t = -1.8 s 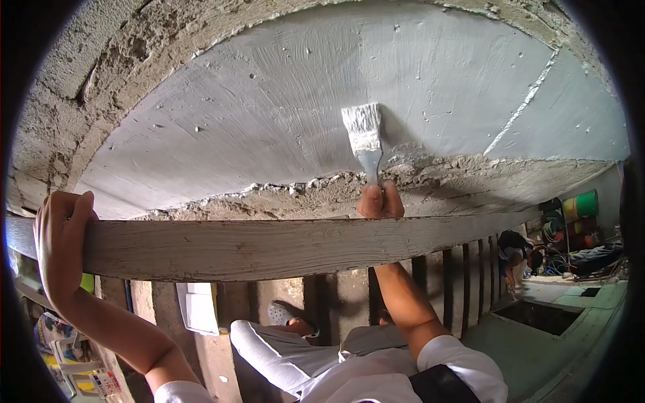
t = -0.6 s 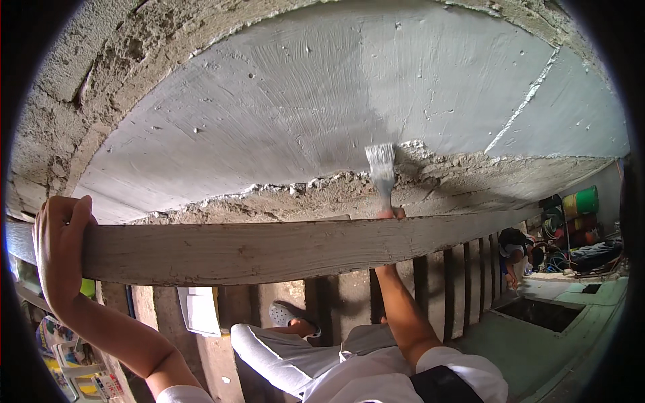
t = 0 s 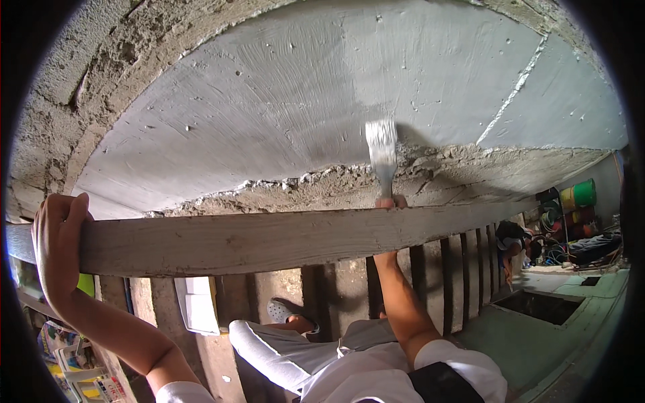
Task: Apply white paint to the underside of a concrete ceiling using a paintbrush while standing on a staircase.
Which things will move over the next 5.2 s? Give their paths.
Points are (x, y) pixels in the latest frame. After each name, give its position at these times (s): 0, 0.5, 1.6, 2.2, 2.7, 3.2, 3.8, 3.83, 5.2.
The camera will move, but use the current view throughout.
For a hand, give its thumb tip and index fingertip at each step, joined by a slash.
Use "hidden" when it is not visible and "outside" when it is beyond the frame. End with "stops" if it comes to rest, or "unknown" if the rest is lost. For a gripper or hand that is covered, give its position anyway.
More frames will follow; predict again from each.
paintbrush with white-coated bristles: (384, 163) (402, 246) (311, 69) (364, 73) (360, 104) (390, 75) (372, 112) (372, 108) (322, 76)
left hand: (76, 200)/(73, 219) (82, 206)/(77, 199) (93, 184)/(88, 197) (91, 187)/(86, 200) stops
right hand: (379, 203)/(379, 208) (407, 249)/(401, 256) (355, 92)/(370, 105) (415, 112)/(411, 141) (397, 132)/(391, 161) (417, 112)/(396, 140) (401, 140)/(394, 173) (400, 133)/(391, 168) (363, 111)/(361, 146)

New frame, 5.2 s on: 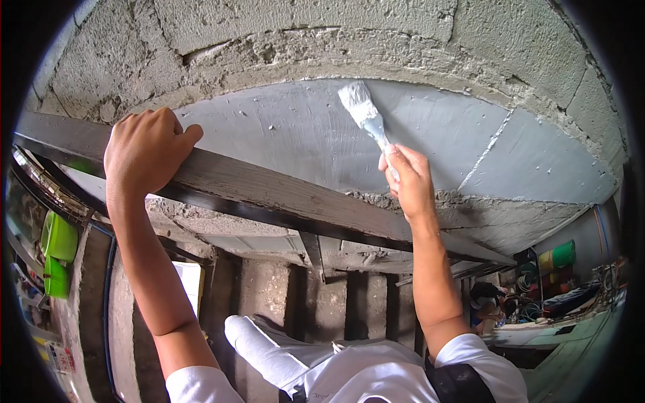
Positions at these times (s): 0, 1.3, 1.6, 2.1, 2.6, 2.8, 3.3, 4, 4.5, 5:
paintbrush with white-coated bristles: (372, 125) (380, 146) (386, 123) (362, 130) (355, 143) (365, 119) (355, 130) (352, 130) (331, 152) (411, 139)
right hand: (391, 150)/(384, 171) (400, 159)/(396, 182) (406, 145)/(401, 170) (382, 148)/(376, 174) (375, 157)/(375, 182) (384, 138)/(380, 166) (378, 145)/(375, 172) (371, 148)/(372, 173) (352, 165)/(360, 184) (426, 162)/(416, 181)

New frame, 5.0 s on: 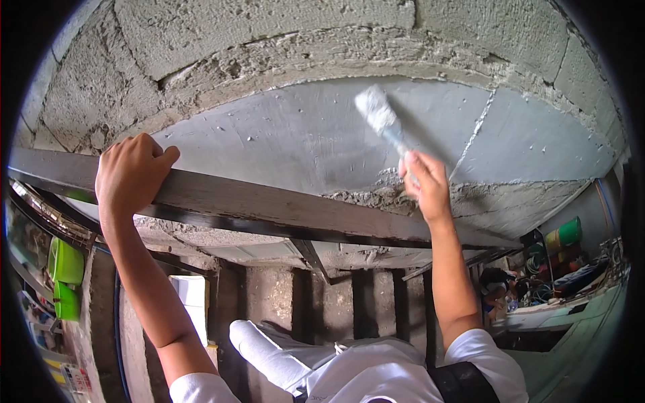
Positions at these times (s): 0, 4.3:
paintbrush with white-coated bristles: (392, 132) (198, 310)
left hand: (168, 151)/(150, 163) (33, 158)/(33, 145)
right hand: (409, 154)/(402, 175) (202, 314)/(205, 311)

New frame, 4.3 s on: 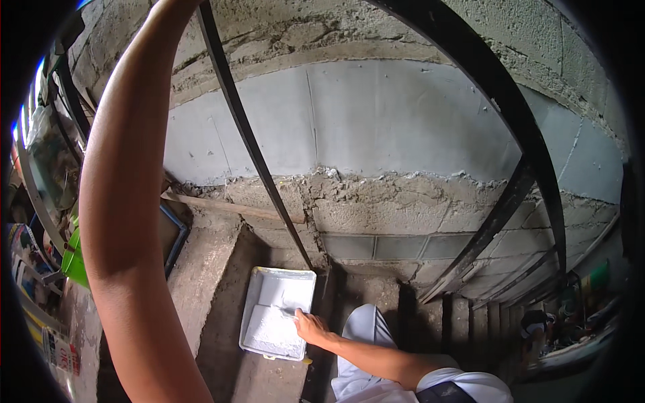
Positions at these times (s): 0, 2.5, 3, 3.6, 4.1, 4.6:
paintbrush with white-coated bristles: (290, 315) (309, 305) (348, 263) (530, 282) (588, 257) (579, 177)
right hand: (295, 321)/(299, 317) (318, 314)/(321, 311) (366, 275)/(366, 277) (542, 293)/(537, 294) (596, 272)/(592, 271) (587, 196)/(579, 194)

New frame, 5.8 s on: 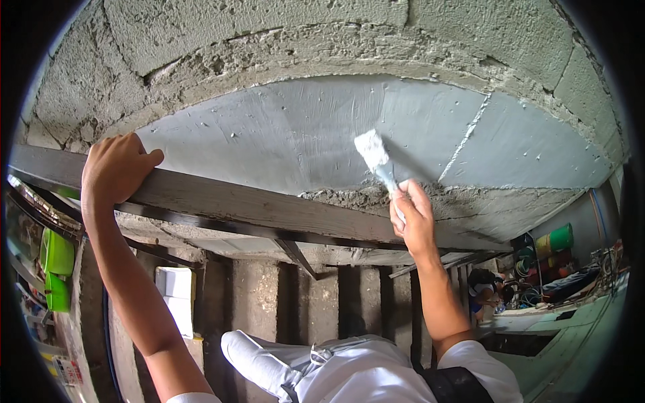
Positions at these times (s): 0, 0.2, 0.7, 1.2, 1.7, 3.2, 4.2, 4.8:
paintbrush with white-coated bristles: (384, 171) (379, 127) (378, 128) (378, 141) (383, 147) (397, 119) (406, 137) (396, 176)
right hand: (394, 189)/(394, 199) (390, 152)/(389, 163) (390, 151)/(390, 162) (394, 163)/(395, 172) (401, 165)/(403, 174) (408, 143)/(405, 156) (411, 159)/(410, 171) (409, 190)/(409, 201)

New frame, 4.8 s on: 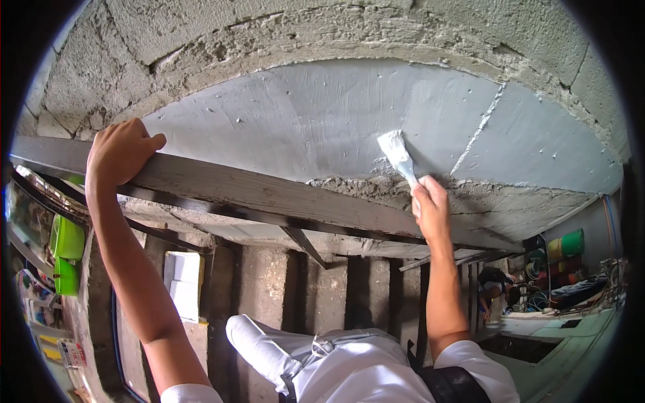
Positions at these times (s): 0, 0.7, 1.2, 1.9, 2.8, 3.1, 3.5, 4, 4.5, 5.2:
paintbrush with white-coated bristles: (404, 166) (419, 127) (399, 142) (365, 119) (392, 121) (363, 156) (351, 139) (379, 155) (365, 165) (367, 113)
right hand: (418, 181)/(417, 193) (430, 150)/(429, 168) (411, 165)/(413, 181) (385, 136)/(390, 142) (410, 147)/(409, 160) (380, 170)/(384, 187) (369, 155)/(364, 170) (392, 173)/(388, 185) (380, 178)/(375, 190) (384, 131)/(376, 147)

